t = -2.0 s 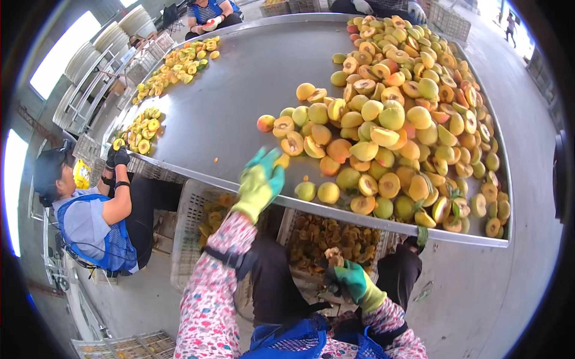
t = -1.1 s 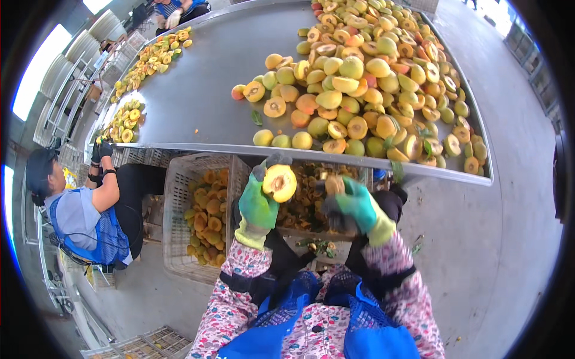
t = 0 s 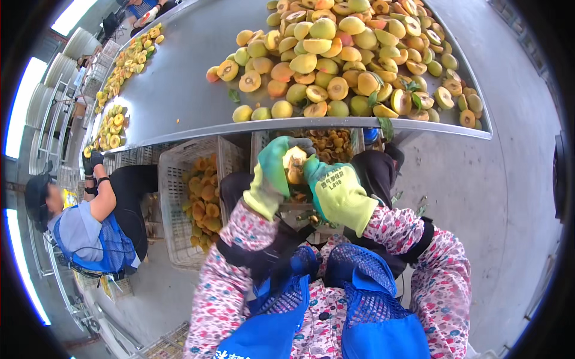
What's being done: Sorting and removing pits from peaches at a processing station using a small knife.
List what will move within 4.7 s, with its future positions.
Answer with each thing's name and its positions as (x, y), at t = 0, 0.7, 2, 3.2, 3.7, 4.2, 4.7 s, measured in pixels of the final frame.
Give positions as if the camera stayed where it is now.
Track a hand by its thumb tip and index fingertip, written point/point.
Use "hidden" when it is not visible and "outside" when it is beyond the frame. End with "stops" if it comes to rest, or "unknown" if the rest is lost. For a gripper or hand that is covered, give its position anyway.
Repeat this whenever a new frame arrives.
small pitting knife: (304, 167) (312, 183) (305, 160) (320, 129) (310, 162) (318, 168) (322, 180)
yellow peach half: (295, 163) (309, 176) (267, 156) hidden hidden hidden hidden
yellow peach half: (250, 82) (250, 82) (250, 82) (304, 121) (300, 154) (310, 162) (317, 169)
left hand: (286, 143)/(300, 140) (313, 158)/(320, 156) (254, 140)/(262, 134) (286, 113)/(298, 105) (265, 131)/(299, 125) (286, 119)/(319, 130) (320, 132)/(333, 142)
right hand: (318, 189)/(315, 173) (314, 210)/(312, 200) (301, 180)/(292, 171) (310, 141)/(311, 139) (315, 184)/(321, 162) (332, 195)/(331, 177) (323, 202)/(329, 187)

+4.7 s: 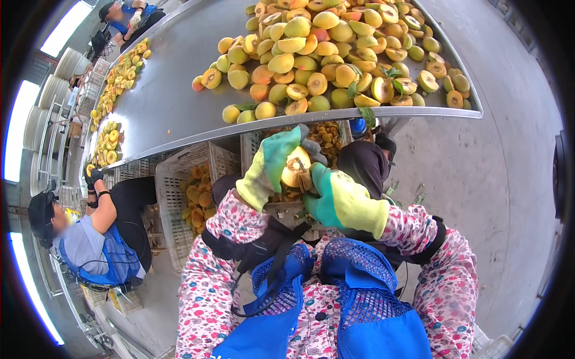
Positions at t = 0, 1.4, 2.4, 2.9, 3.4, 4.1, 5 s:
small pitting knife: (305, 178) (299, 141) (292, 142) (297, 156) (307, 166) (303, 166) (318, 182)
yellow peach half: hidden hidden (273, 136) (291, 154) (301, 161) (298, 161) (311, 179)
left hand: (296, 131)/(311, 139) (200, 133)/(195, 129) (257, 127)/(266, 112) (273, 148)/(279, 133) (290, 154)/(289, 140) (288, 162)/(283, 143) (311, 154)/(323, 151)
right hand: (307, 200)/(312, 184) (299, 154)/(295, 157) (295, 164)/(298, 136) (314, 195)/(309, 165) (313, 195)/(317, 179) (311, 199)/(309, 176) (324, 209)/(328, 198)

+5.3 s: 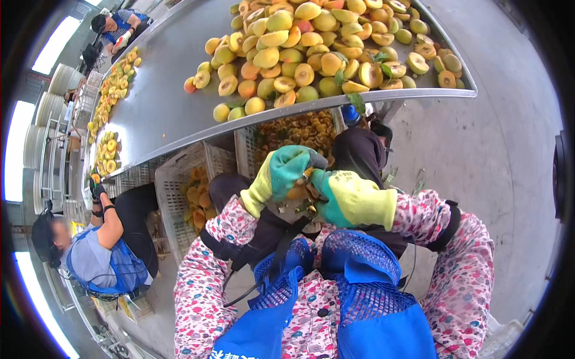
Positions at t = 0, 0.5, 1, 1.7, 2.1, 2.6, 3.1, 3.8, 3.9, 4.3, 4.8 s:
small pitting knife: (309, 184) (312, 193) (275, 176) (317, 152) (317, 160) (283, 134) (294, 152) (302, 153) (303, 156) (308, 165) (307, 174)
yellow peach half: (300, 186) (309, 184) (281, 155) hidden hidden hidden hidden hidden hidden hidden hidden
yellow peach half: (201, 80) (201, 80) (201, 80) (201, 80) (205, 83) (225, 120) (281, 145) (295, 146) (297, 148) (303, 160) (305, 162)
left hand: (304, 152)/(316, 154) (305, 160)/(318, 159) (249, 149)/(268, 138) (174, 163)/(169, 158) (208, 80)/(196, 80) (221, 109)/(227, 100) (261, 138)/(277, 120) (289, 127)/(304, 123) (290, 121)/(312, 127) (316, 143)/(320, 138) (306, 137)/(318, 143)
right hand: (320, 206)/(322, 192) (316, 218)/(317, 213) (279, 197)/(266, 182) (316, 165)/(318, 164) (315, 173)/(314, 169) (286, 153)/(286, 128) (298, 174)/(303, 153) (316, 181)/(313, 158) (315, 183)/(316, 163) (310, 192)/(311, 178) (308, 198)/(310, 181)

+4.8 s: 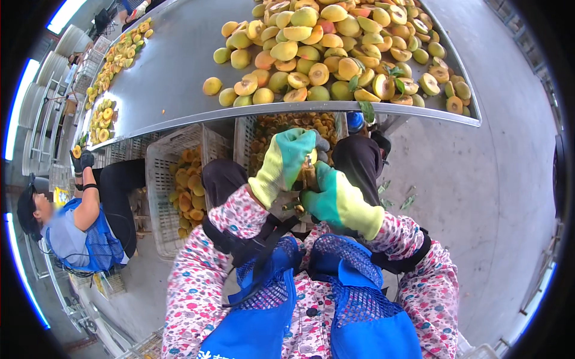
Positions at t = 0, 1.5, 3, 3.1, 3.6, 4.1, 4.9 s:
small pitting knife: (308, 173) (298, 164) (302, 144) (300, 142) (293, 156) (287, 167) (297, 173)
red-orange peach half: (212, 86) (213, 88) (276, 143) (275, 143) (278, 151) (283, 164) (292, 166)
left hand: (314, 137)/(323, 144) (216, 88)/(205, 79) (256, 127)/(265, 110) (255, 129)/(272, 114) (273, 140)/(275, 123) (255, 139)/(282, 135) (279, 150)/(290, 142)
right hand: (306, 197)/(309, 181) (299, 174)/(292, 166) (289, 159)/(287, 147) (286, 161)/(293, 147) (292, 177)/(300, 160) (288, 197)/(296, 178) (300, 201)/(304, 191)

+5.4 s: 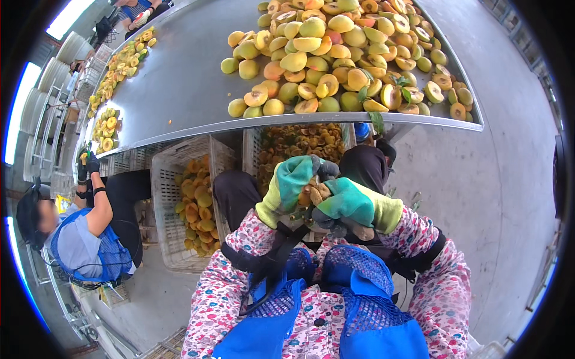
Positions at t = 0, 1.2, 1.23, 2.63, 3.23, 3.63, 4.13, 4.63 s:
small pitting knife: (316, 193) (273, 181) (275, 178) (310, 188) (317, 177) (335, 181) (308, 149) (312, 165)
red-orange peach half: (308, 191) (261, 174) (260, 174) (300, 179) hidden hidden hidden hidden
yellow peach half: (256, 97) (256, 97) (256, 97) (256, 97) (256, 97) (261, 99) (298, 134) (306, 149)
left hand: (310, 163)/(324, 169) (239, 153)/(263, 151) (239, 153)/(263, 151) (285, 148)/(296, 157) (192, 168)/(184, 161) (270, 102)/(255, 99) (282, 118)/(290, 113) (293, 147)/(294, 129)
right hand: (322, 213)/(316, 212) (276, 201)/(280, 187) (277, 201)/(282, 187) (309, 205)/(305, 204) (313, 190)/(313, 191) (329, 196)/(328, 190) (305, 165)/(314, 158) (310, 187)/(318, 171)

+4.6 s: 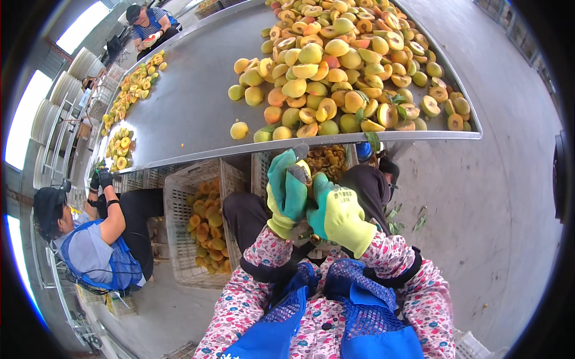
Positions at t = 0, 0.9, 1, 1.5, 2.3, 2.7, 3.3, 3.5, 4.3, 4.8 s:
small pitting knife: (310, 187) (317, 194) (319, 195) (306, 186) (308, 175) (308, 162) (322, 180) (323, 176) (323, 186) (322, 205)
yellow peach half: (304, 172) (319, 180) (319, 183) (214, 194) hidden hidden hidden hidden hidden hidden
yellow peach half: (254, 96) (254, 96) (254, 96) (254, 96) (249, 105) (287, 151) (320, 174) (322, 169) (322, 177) (317, 200)
left hand: (291, 171)/(292, 154) (319, 158)/(331, 166) (318, 161)/(330, 165) (209, 184)/(212, 177) (249, 94)/(250, 92) (266, 139)/(289, 124) (308, 157)/(314, 149) (310, 148)/(320, 145) (315, 155)/(326, 152) (323, 183)/(335, 184)
right hand: (309, 207)/(316, 192) (317, 216)/(313, 215) (318, 212)/(313, 215) (304, 191)/(298, 191) (305, 187)/(306, 186) (306, 180)/(317, 168) (330, 209)/(332, 194) (328, 204)/(332, 189) (330, 206)/(331, 195) (328, 226)/(331, 219)

